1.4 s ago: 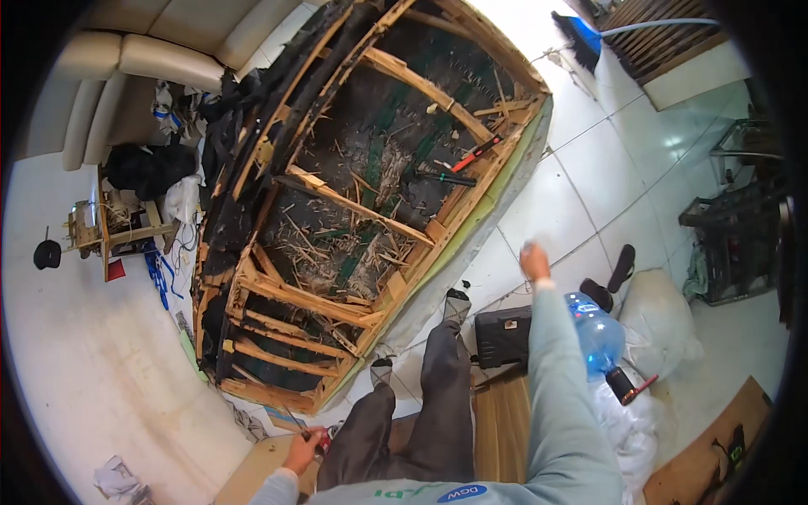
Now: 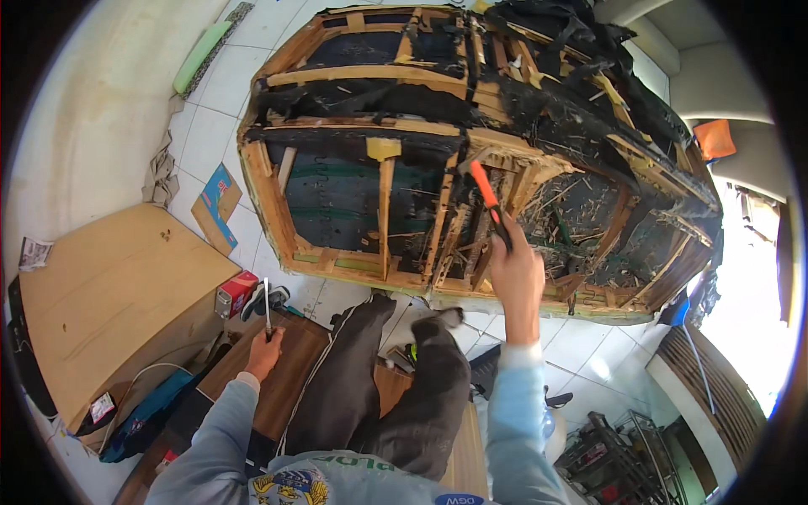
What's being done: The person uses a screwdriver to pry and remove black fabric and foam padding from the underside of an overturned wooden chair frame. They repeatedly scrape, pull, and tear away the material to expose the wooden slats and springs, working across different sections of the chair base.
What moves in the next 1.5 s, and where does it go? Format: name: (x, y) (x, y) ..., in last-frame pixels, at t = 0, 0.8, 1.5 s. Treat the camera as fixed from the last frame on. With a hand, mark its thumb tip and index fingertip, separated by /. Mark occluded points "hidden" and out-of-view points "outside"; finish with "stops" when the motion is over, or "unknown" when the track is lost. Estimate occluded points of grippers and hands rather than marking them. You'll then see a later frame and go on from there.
hammer with orange and black handle: (489, 198) (467, 210) (392, 248)
long screwdriver: (268, 316) (205, 290) (168, 272)
left hand: (283, 329)/(285, 336) (249, 357)/(253, 356) (173, 278)/(174, 283)
right hand: (501, 244)/(510, 223) (481, 232)/(494, 217) (399, 268)/(416, 268)

